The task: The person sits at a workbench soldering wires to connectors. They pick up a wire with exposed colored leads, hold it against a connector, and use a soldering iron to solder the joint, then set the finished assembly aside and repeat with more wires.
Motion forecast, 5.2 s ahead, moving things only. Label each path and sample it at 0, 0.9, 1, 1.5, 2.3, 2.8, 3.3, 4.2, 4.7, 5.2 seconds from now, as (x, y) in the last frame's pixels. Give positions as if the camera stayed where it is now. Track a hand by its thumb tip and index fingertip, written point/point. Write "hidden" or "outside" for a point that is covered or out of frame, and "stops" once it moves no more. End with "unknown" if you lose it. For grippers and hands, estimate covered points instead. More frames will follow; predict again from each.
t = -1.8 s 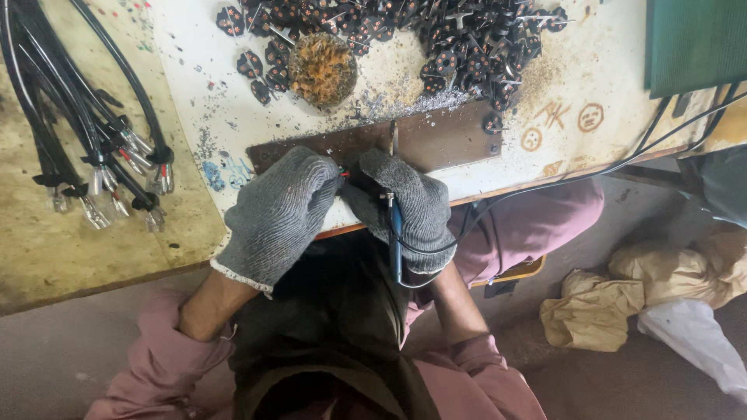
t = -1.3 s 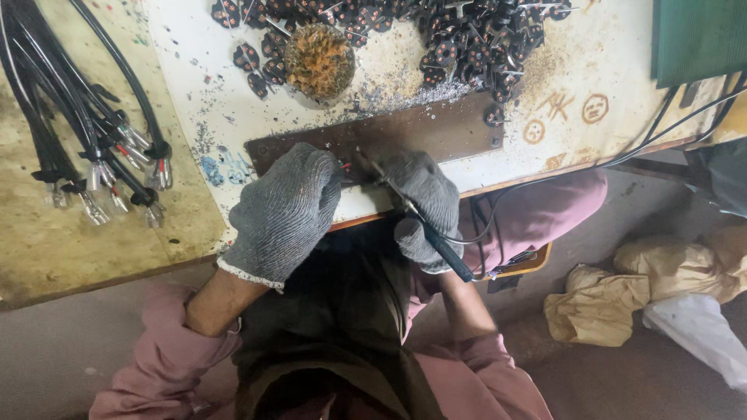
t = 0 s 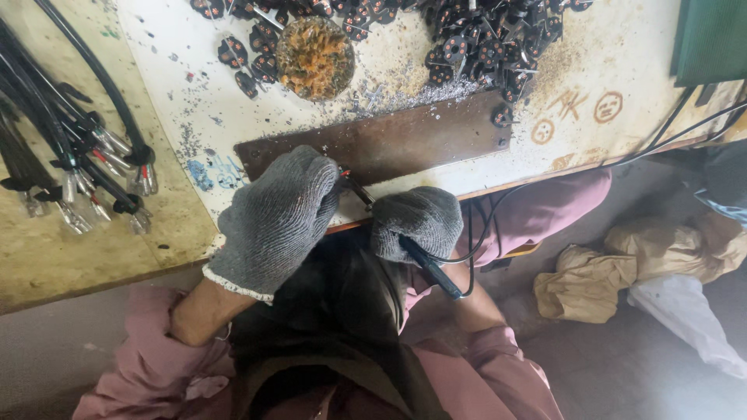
soldering iron with blue handle: (404, 239) (396, 211) (395, 210) (410, 235) (401, 246) (402, 237) (403, 229) (400, 243) (457, 201) (479, 136)
black cable with colored leads: (343, 174) (348, 172) (348, 172) (346, 172) (345, 180) (346, 176) (348, 171) (349, 170) (350, 170) (319, 168)
small round black connector: (352, 175) (352, 175) (352, 175) (352, 175) hidden hidden hidden hidden (358, 175) (322, 170)
left hand: (331, 194)/(328, 171) (337, 180)/(331, 174) (338, 179)/(332, 176) (336, 183)/(333, 174) (338, 201)/(333, 184) (340, 197)/(343, 177) (339, 190)/(339, 166) (339, 198)/(333, 172) (338, 181)/(331, 180) (312, 184)/(306, 185)
right hand: (372, 230)/(379, 210) (348, 189)/(367, 168) (348, 188)/(367, 167) (380, 209)/(379, 200) (380, 231)/(373, 214) (379, 211)/(373, 201) (376, 214)/(372, 200) (373, 221)/(369, 210) (403, 203)/(404, 171) (444, 114)/(458, 94)

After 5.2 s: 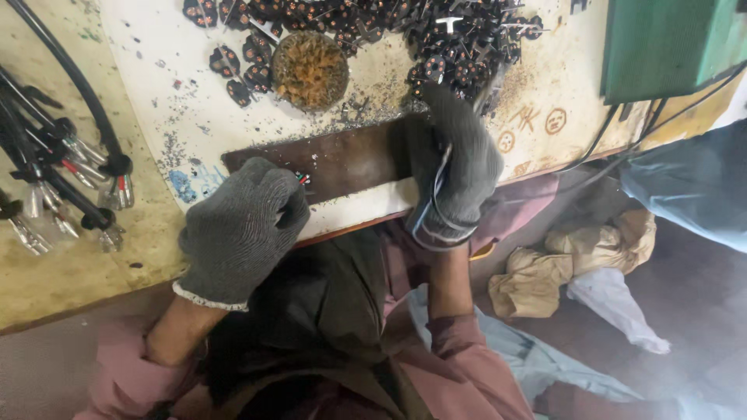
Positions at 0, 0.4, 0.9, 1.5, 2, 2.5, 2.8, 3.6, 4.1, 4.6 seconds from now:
soldering iron with blue handle: (453, 146) (451, 191) (424, 200) (404, 203) (475, 240) (391, 203) (407, 192) (404, 194) (478, 231) (468, 233)
black cable with colored leads: (301, 178) (302, 179) (297, 180) (297, 181) (300, 178) (289, 195) (270, 80) hidden hidden hidden
small round black connector: (308, 180) (307, 181) (305, 181) (305, 182) (308, 179) (333, 180) (345, 81) hidden hidden hidden
small round black connector: hidden (390, 155) (392, 159) (385, 155) (380, 151) (375, 149) (372, 147) (370, 159) (376, 149) (376, 149)
left hand: (294, 194)/(289, 195) (297, 199)/(292, 194) (295, 194)/(292, 186) (296, 200)/(288, 195) (295, 194)/(290, 191) (278, 229)/(262, 204) (235, 104)/(217, 60) outside (311, 274)/(316, 266) (305, 274)/(313, 252)
right hand: (420, 127)/(433, 108) (410, 160)/(435, 142) (390, 174)/(415, 138) (377, 178)/(388, 151) (435, 203)/(421, 204) (351, 182)/(370, 162) (372, 169)/(385, 132) (366, 169)/(378, 140) (422, 200)/(420, 190) (450, 201)/(440, 204)

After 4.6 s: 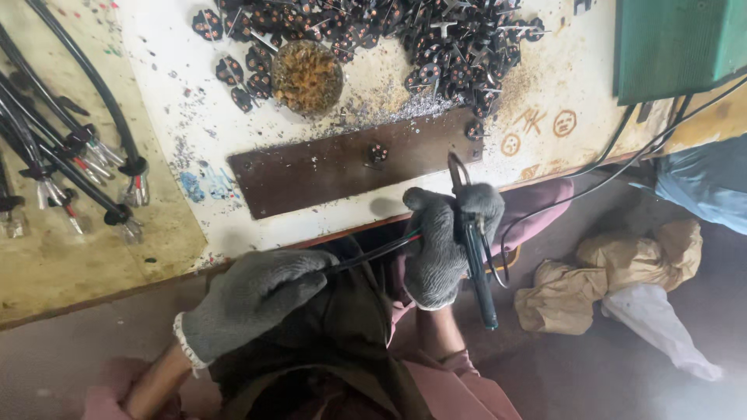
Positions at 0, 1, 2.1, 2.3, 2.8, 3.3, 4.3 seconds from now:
soldering iron with blue handle: (472, 237) (408, 233) (411, 241) (411, 241) (408, 200) (414, 195) (403, 182)
small round black connector: (376, 153) (376, 153) (376, 153) (376, 153) (374, 162) (360, 162) (343, 157)
black cable with colored leads: (360, 259) (328, 236) (328, 244) (319, 245) (271, 123) (281, 190) (282, 174)
left hand: (310, 275)/(319, 254) (333, 246)/(330, 228) (336, 251)/(335, 237) (341, 246)/(338, 235) (288, 118)/(273, 121) (295, 188)/(284, 186) (300, 175)/(286, 165)
right hand: (453, 204)/(443, 208) (359, 235)/(384, 192) (355, 244)/(389, 206) (354, 252)/(389, 211) (363, 176)/(391, 155) (373, 172)/(399, 160) (356, 164)/(373, 146)

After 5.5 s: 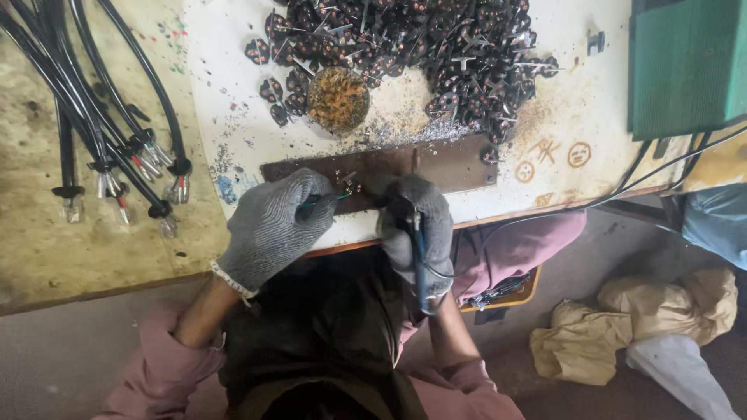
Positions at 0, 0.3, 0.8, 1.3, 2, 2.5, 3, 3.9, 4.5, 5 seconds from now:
soldering iron with blue handle: (417, 230) (409, 253) (400, 257) (404, 254) (400, 256) (407, 245) (442, 260) (398, 246) (412, 246) (435, 226)
small round black connector: (349, 182) (349, 182) (349, 182) (349, 182) (349, 182) (357, 193) (364, 203) (345, 181) (343, 187) (274, 51)
black cable with colored leads: (317, 203) (326, 207) (335, 213) (338, 214) (338, 216) (337, 215) (344, 223) (328, 215) (342, 209) (291, 107)
left hand: (331, 204)/(325, 192) (338, 204)/(335, 193) (344, 207)/(343, 188) (350, 213)/(350, 188) (347, 214)/(348, 190) (348, 212)/(347, 190) (348, 219)/(345, 212) (340, 225)/(334, 205) (348, 220)/(347, 223) (307, 102)/(297, 99)
right hand: (382, 227)/(395, 202) (388, 234)/(388, 222) (383, 238)/(380, 226) (386, 231)/(385, 220) (378, 237)/(376, 221) (382, 242)/(383, 227) (399, 230)/(406, 215) (354, 228)/(365, 213) (363, 230)/(380, 217) (391, 198)/(414, 188)

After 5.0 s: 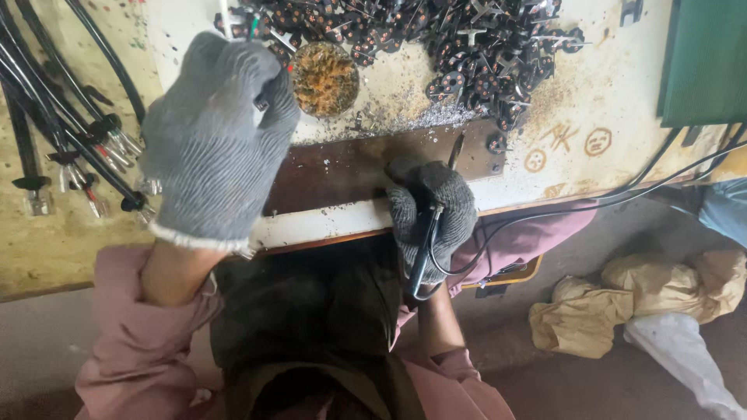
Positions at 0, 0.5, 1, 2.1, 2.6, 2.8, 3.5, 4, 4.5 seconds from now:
soldering iron with blue handle: (434, 216) (390, 221) (392, 224) (411, 249) (403, 262) (403, 264) (404, 252) stops
small round black connector: (239, 21) (340, 192) (350, 186) (353, 189) hidden hidden hidden hidden hidden
black cable with colored leads: (268, 87) (341, 231) (337, 196) (339, 195) (345, 197) (346, 196) hidden hidden hidden
left hand: (288, 81)/(275, 78) (340, 239)/(336, 224) (342, 209)/(338, 198) (337, 200)/(339, 186) (341, 204)/(337, 192) (344, 206)/(339, 191) (348, 199)/(341, 192) (348, 201)/(340, 191) (349, 202)/(335, 197)
right hand: (388, 185)/(413, 174) (359, 209)/(364, 188) (350, 209)/(366, 183) (384, 229)/(384, 219) (379, 249)/(379, 237) (374, 251)/(376, 236) (380, 235)/(379, 223) (378, 243)/(381, 226) (377, 241)/(378, 226)

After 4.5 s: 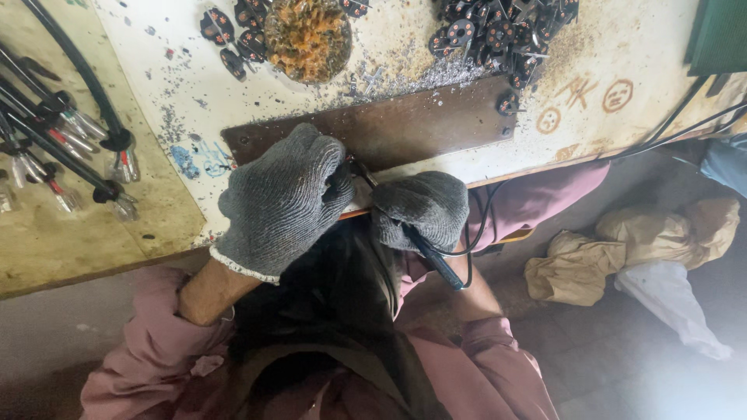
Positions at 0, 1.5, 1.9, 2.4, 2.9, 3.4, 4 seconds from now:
soldering iron with blue handle: (407, 229) (480, 246) (471, 113) (463, 210) (379, 202) (427, 184) (393, 180)
left hand: (345, 174)/(329, 169) (319, 171)/(314, 165) (313, 174)/(306, 162) (311, 173)/(304, 163) (306, 172)/(303, 168) (333, 172)/(325, 167) (330, 176)/(321, 176)
right hand: (377, 213)/(378, 197) (435, 208)/(447, 192) (456, 77)/(467, 58) (416, 162)/(455, 142) (368, 169)/(347, 127) (409, 168)/(414, 160) (349, 168)/(360, 145)

